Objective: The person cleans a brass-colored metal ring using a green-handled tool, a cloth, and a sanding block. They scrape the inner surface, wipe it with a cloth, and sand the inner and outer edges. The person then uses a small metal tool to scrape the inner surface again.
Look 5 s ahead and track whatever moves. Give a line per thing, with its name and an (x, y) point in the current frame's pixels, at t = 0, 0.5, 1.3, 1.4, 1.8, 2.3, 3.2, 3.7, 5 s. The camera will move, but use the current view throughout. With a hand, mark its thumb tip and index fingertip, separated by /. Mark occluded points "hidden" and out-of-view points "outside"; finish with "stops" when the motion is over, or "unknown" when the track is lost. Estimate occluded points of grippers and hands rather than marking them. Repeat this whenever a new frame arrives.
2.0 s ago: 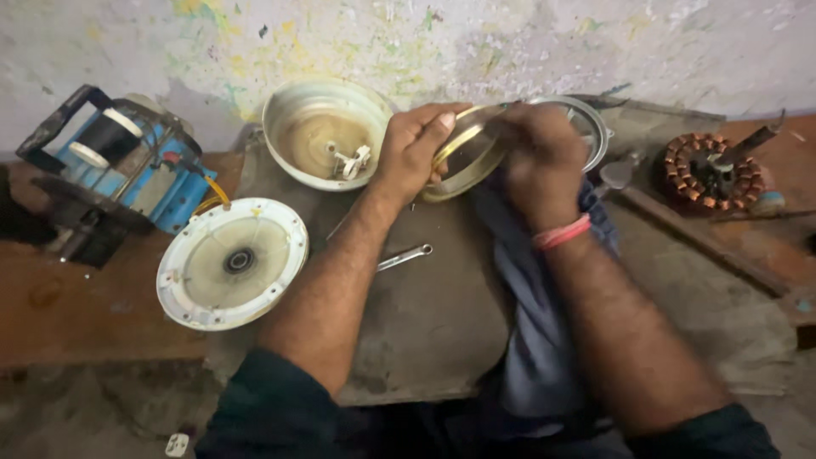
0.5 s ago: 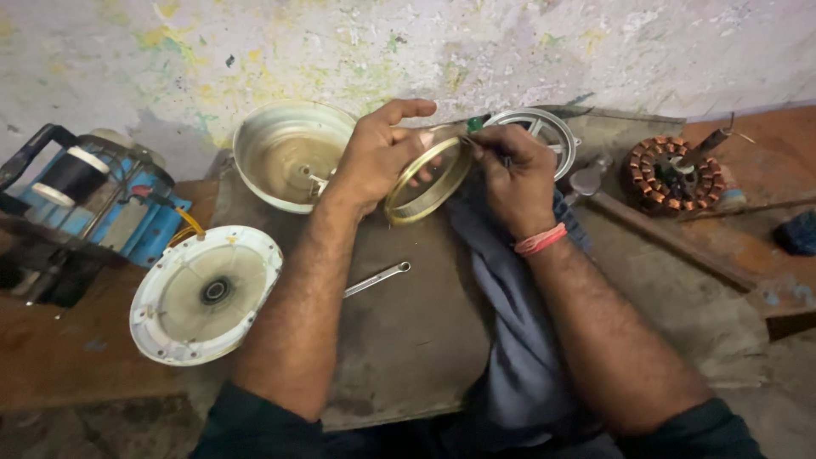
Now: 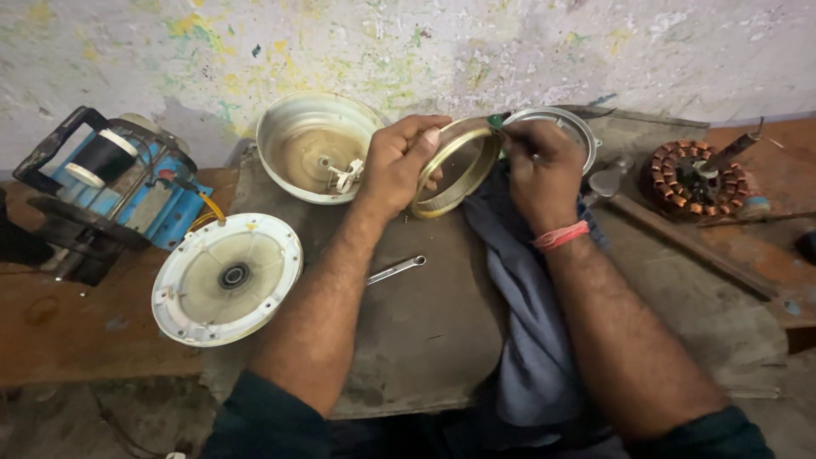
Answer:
dark brown sandpaper strip: (511, 138) (485, 140) (439, 156) (469, 146) (441, 151) (471, 143) (523, 137) (470, 143) (515, 148)
right hand: (512, 142)/(511, 132) (491, 148)/(487, 136) (463, 171)/(452, 164) (484, 146)/(479, 136) (471, 163)/(458, 153) (484, 143)/(478, 134) (516, 141)/(516, 130) (482, 157)/(473, 140) (506, 147)/(505, 137)

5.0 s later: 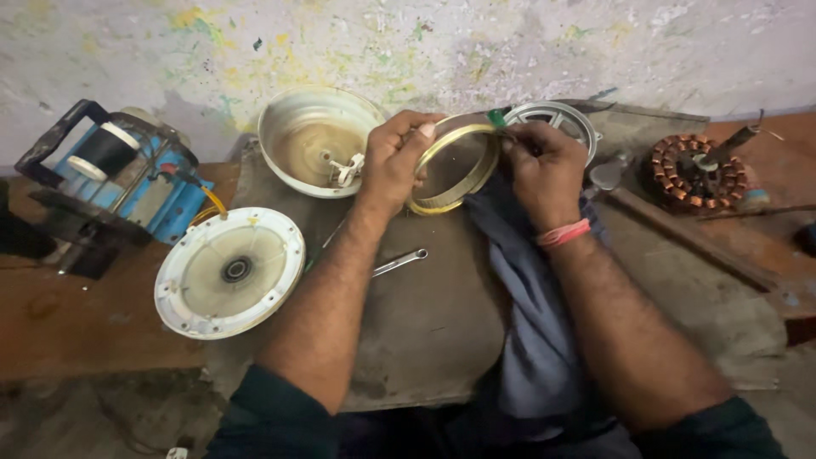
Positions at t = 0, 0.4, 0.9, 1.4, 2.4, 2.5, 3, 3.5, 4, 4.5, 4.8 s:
brass-colored metal ring: (454, 164) (453, 165) (474, 166) (476, 167) (469, 147) (463, 148) (455, 151) stops
dark brown sandpaper strip: (518, 140) (515, 149) (537, 148) (539, 143) (546, 139) (542, 143) (512, 147) (510, 109) (516, 95) (488, 117) (481, 120)
left hand: (431, 127)/(444, 123) (425, 129)/(436, 120) (469, 140)/(476, 114) (485, 160)/(486, 113) (475, 111)/(443, 124) (466, 112)/(437, 125) (435, 115)/(430, 117) (441, 127)/(449, 134) (445, 130)/(448, 136) (444, 128)/(447, 139) (444, 128)/(456, 129)
right hand: (508, 140)/(507, 129) (507, 150)/(508, 138) (544, 127)/(546, 125) (549, 124)/(549, 119) (568, 112)/(568, 100) (560, 121)/(575, 89) (533, 149)/(524, 112) (515, 130)/(516, 128) (522, 104)/(530, 84) (493, 130)/(492, 110) (492, 130)/(488, 116)

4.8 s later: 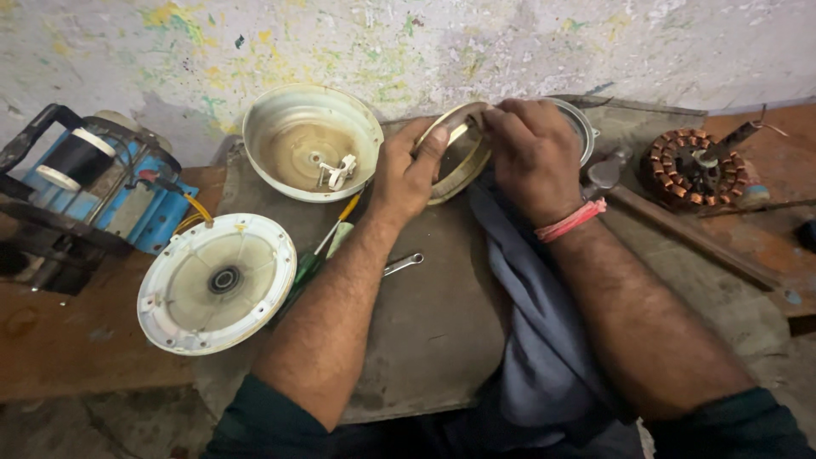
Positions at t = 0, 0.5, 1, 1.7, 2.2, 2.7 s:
dark brown sandpaper strip: (482, 121) (473, 128) (457, 135) (484, 119) (479, 120) (466, 126)
left hand: (443, 130)/(455, 130) (431, 124)/(449, 135) (433, 122)/(454, 131) (437, 130)/(451, 146) stops
right hand: (492, 131)/(489, 117) (484, 154)/(470, 134) (483, 150)/(471, 131) (497, 124)/(494, 107) (491, 130)/(490, 117) (480, 144)/(482, 131)

